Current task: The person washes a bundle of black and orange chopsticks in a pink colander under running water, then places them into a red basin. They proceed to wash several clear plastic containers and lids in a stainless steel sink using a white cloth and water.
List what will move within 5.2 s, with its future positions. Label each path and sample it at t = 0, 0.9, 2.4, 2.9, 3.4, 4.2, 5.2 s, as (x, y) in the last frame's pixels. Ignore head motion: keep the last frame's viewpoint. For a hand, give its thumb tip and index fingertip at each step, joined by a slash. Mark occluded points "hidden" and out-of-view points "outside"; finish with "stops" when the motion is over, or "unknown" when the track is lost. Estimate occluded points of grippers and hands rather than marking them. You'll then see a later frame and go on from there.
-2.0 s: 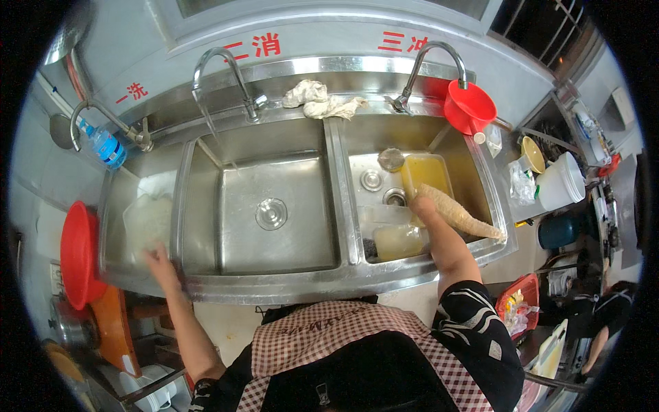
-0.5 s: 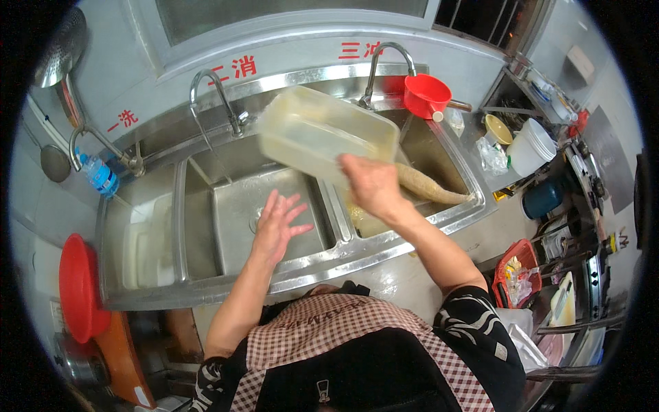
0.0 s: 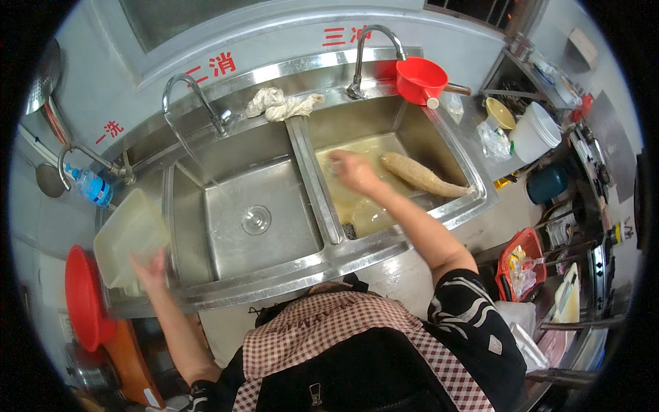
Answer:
yellowish translucent plastic container: (131, 237) (141, 257) stops
clear plastic container: (373, 214) (384, 166) (376, 164) (266, 135) (135, 245) hidden hidden
clear plastic lid: hidden hidden hidden (394, 212) (377, 224) (372, 152) (133, 258)
left hand: (132, 252)/(143, 248) (365, 202)/(366, 187) (359, 179)/(357, 178) (260, 158)/(250, 151) (134, 255)/(133, 256) (362, 173)/(342, 167) (134, 287)/(135, 283)
right hand: (334, 166)/(331, 158) (396, 157)/(388, 155) (367, 173)/(367, 157) (404, 210)/(409, 203) (382, 218)/(386, 216) (377, 165)/(377, 165) (419, 212)/(419, 213)

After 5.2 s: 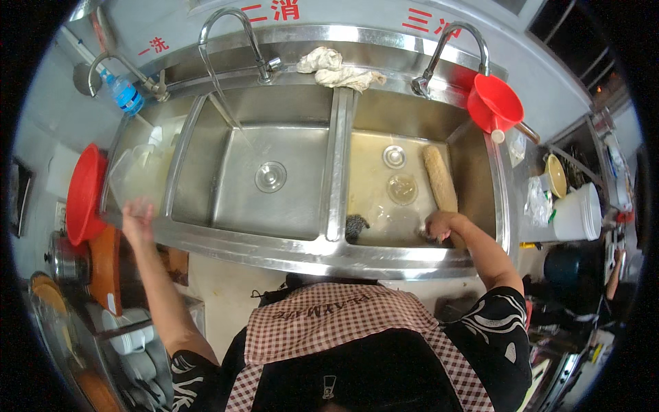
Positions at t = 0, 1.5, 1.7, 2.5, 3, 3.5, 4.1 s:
round metal drain stopper: (394, 157) (394, 157) (394, 157) (364, 182) (403, 221) stops
yellow-orange sponge: (427, 233) (435, 184) (426, 161) (356, 203) (380, 204) (414, 207) hidden
left hand: (126, 203)/(130, 200) (190, 199)/(164, 178) unknown
right hand: (435, 237)/(434, 237) (423, 199)/(423, 183) (415, 177)/(423, 159) (362, 218)/(356, 205) (413, 222)/(408, 216) (418, 209)/(410, 205) (402, 209)/(405, 180)

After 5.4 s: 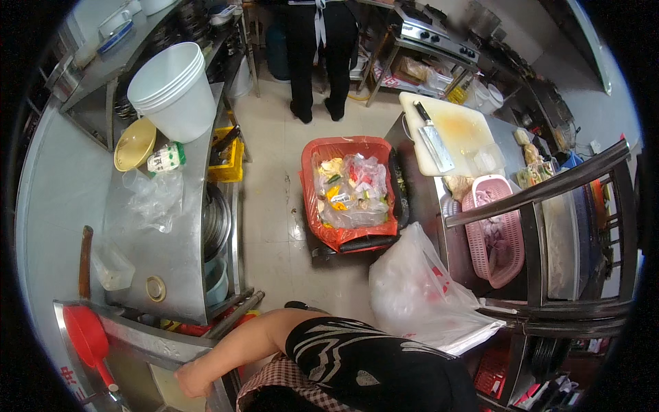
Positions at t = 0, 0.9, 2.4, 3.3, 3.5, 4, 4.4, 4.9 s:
clump of food scraps: hidden outside (198, 373) (199, 393) outside outside (322, 213) hidden
left hand: (197, 375)/(209, 379) outside outside outside outside stops
right hand: (207, 393)/(201, 387) (201, 380)/(199, 383) (209, 365)/(206, 360) (195, 383)/(198, 384) outside (174, 409)/(172, 408) (324, 182)/(315, 182) (165, 271)/(156, 259)

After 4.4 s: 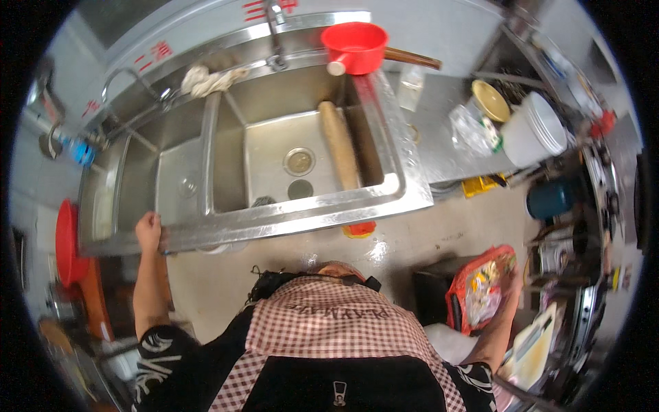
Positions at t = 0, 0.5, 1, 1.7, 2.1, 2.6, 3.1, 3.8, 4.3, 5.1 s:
yellowish translucent plastic container: (105, 216) (105, 216) (105, 216) (105, 216) (105, 216) (105, 216) (105, 216) (105, 216) (105, 216) (114, 188)
white cloth: (217, 82) (217, 82) (217, 82) (217, 82) (217, 82) (217, 82) (213, 84) (135, 160) (147, 200) (144, 200)
left hand: (155, 216)/(153, 217) (161, 219)/(162, 219) (135, 236)/(126, 223) (138, 245)/(128, 222) (109, 224)/(101, 214) (130, 215)/(130, 204) (122, 216)/(122, 215) (133, 215)/(133, 210) (132, 206)/(133, 198) (138, 194)/(144, 195)
right hand: (513, 263)/(509, 257) (466, 152)/(465, 142) (274, 142)/(273, 133) (200, 90)/(199, 93) (213, 118)/(219, 116) (122, 204)/(127, 201) (211, 86)/(211, 72) (125, 142)/(124, 143) (141, 205)/(145, 199) (141, 206)/(138, 199)

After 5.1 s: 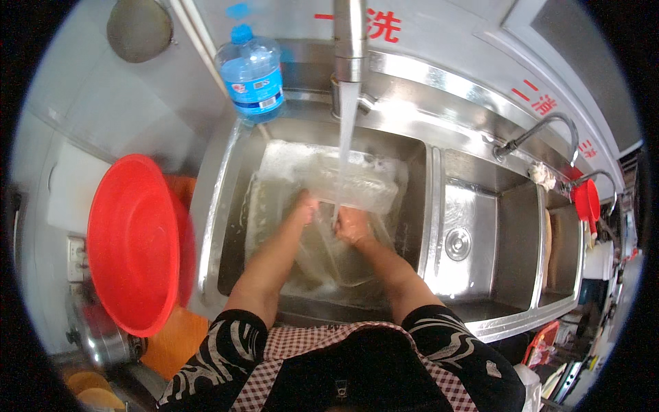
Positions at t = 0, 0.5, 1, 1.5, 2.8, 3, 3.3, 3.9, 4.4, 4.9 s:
yellowish translucent plastic container: (350, 196) (339, 222) (355, 247) (340, 238) (341, 223) (342, 225) (337, 232) (332, 230) (330, 220) (342, 213)
white cloth: (342, 210) (335, 183) (341, 195) (345, 204) (358, 235) (358, 239) (345, 235) (348, 228) (361, 214) (359, 223)
left hand: (323, 192)/(326, 194) (291, 197)/(284, 175) (321, 245)/(322, 209) (299, 200)/(295, 166) (298, 219)/(300, 223) (299, 221)/(301, 220) (292, 223)/(291, 204) (298, 215)/(278, 194) (288, 208)/(279, 190) (300, 201)/(279, 182)
right hand: (340, 221)/(336, 207) (341, 183)/(335, 175) (353, 240)/(355, 237) (343, 204)/(345, 200) (310, 257)/(305, 243) (311, 256)/(301, 247) (317, 249)/(301, 236) (294, 244)/(299, 219) (339, 229)/(338, 223) (338, 246)/(331, 232)

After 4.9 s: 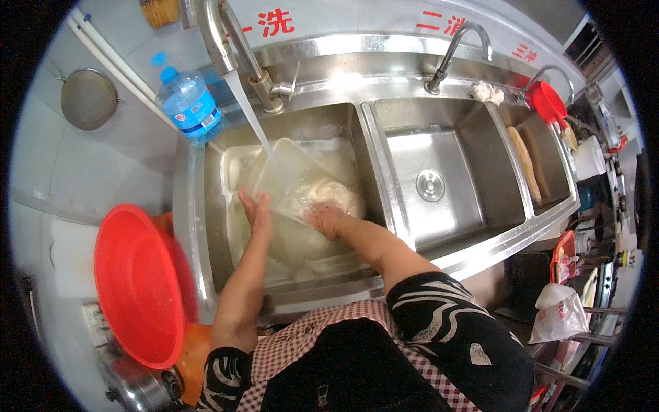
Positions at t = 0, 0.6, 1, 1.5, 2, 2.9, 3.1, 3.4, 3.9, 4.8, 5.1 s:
yellowish translucent plastic container: (301, 187) (303, 180) (314, 179) (295, 195) (287, 197) (306, 201) (304, 212) (303, 216) (315, 202) (321, 209) (321, 203)
white cloth: (332, 199) (332, 212) (331, 192) (304, 218) (322, 203) (325, 219) (308, 210) (334, 197) (319, 193) (333, 220) (308, 210)
left hand: (266, 193)/(245, 184) (296, 212)/(279, 199) (298, 209)/(278, 190) (275, 219)/(254, 205) (272, 210)/(243, 177) (278, 190)/(255, 175) (271, 204)/(256, 190) (275, 211)/(260, 198) (277, 207)/(263, 195) (284, 208)/(272, 186) (291, 202)/(267, 183)
right hand: (319, 226)/(309, 216) (299, 237)/(289, 223) (327, 214)/(322, 211) (299, 241)/(283, 232) (312, 226)/(298, 214) (274, 201)/(267, 192) (280, 226)/(268, 216) (319, 199)/(319, 198) (284, 214)/(279, 205) (298, 225)/(301, 226) (307, 186)/(301, 197)

